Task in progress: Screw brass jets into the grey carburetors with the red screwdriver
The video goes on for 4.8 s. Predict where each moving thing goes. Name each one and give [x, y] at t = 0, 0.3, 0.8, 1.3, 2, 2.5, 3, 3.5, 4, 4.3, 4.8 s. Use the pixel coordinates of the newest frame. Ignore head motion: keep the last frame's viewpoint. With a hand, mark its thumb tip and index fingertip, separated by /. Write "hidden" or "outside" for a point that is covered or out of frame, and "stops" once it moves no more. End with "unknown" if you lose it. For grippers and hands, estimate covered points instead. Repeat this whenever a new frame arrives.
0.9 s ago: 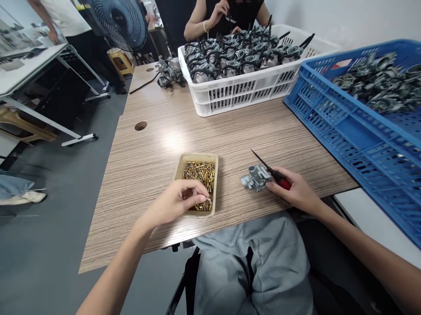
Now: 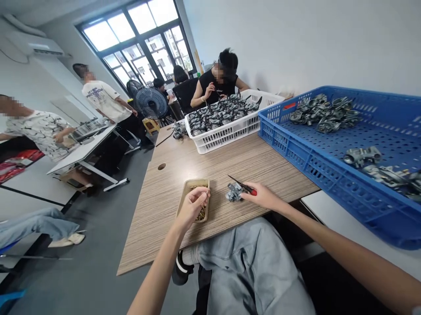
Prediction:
red-handled screwdriver: [244, 186] [245, 185] [241, 190] [245, 193] [245, 189] [245, 188] [245, 189] [245, 188] [245, 187] [253, 174] [250, 172]
small brass jet: [209, 185] [225, 195] [231, 202] hidden hidden hidden hidden hidden hidden hidden hidden
left hand: [208, 194]/[210, 191] [224, 197]/[224, 195] [233, 203]/[231, 201] [226, 194]/[225, 193] [230, 184]/[230, 183] [237, 200]/[241, 199] [238, 200]/[241, 200] [240, 200]/[240, 200] [240, 198]/[239, 196] [236, 196]/[235, 194] [232, 195]/[221, 183]
right hand: [241, 195]/[240, 189] [241, 194]/[240, 191] [245, 199]/[238, 190] [248, 201]/[243, 194] [244, 193]/[251, 195] [244, 193]/[252, 195] [244, 193]/[252, 195] [244, 193]/[251, 195] [245, 192]/[247, 192] [253, 189]/[249, 176] [256, 178]/[253, 173]

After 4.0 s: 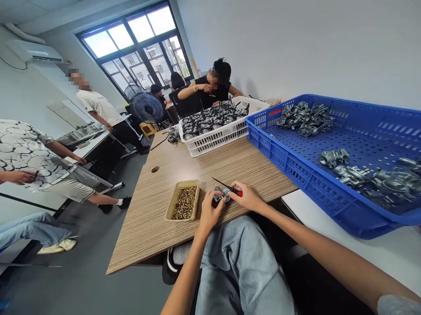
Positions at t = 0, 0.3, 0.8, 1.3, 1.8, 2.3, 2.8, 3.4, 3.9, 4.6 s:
red-handled screwdriver: [230, 187] [238, 175] [230, 172] [225, 186] [224, 194] [224, 195] [223, 195] [228, 195] [233, 186] [231, 190]
left hand: [225, 198]/[224, 196] [221, 196]/[221, 194] [218, 195]/[209, 184] [218, 196]/[212, 186] stops
right hand: [229, 192]/[232, 192] [238, 189]/[234, 177] [235, 177]/[233, 174] [240, 188]/[226, 191] [238, 194]/[225, 199] [240, 200]/[219, 201] [230, 199]/[220, 198] [228, 198]/[233, 194] [238, 189]/[240, 186] [238, 191]/[236, 189]

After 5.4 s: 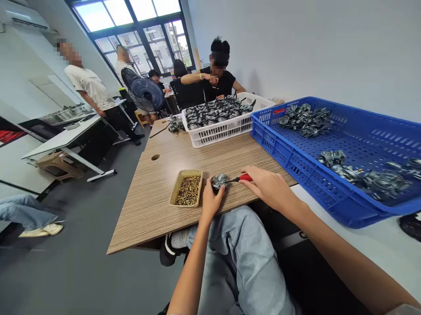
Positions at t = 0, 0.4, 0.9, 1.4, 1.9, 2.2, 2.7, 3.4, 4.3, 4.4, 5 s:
right hand: [242, 181]/[244, 177] [240, 185]/[242, 176] [254, 187]/[245, 178] [247, 186]/[246, 181] [243, 183]/[250, 179] [245, 186]/[246, 179] [251, 187]/[247, 185] [247, 184]/[245, 180] [248, 187]/[243, 182] [247, 188]/[243, 183] [242, 181]/[249, 179]

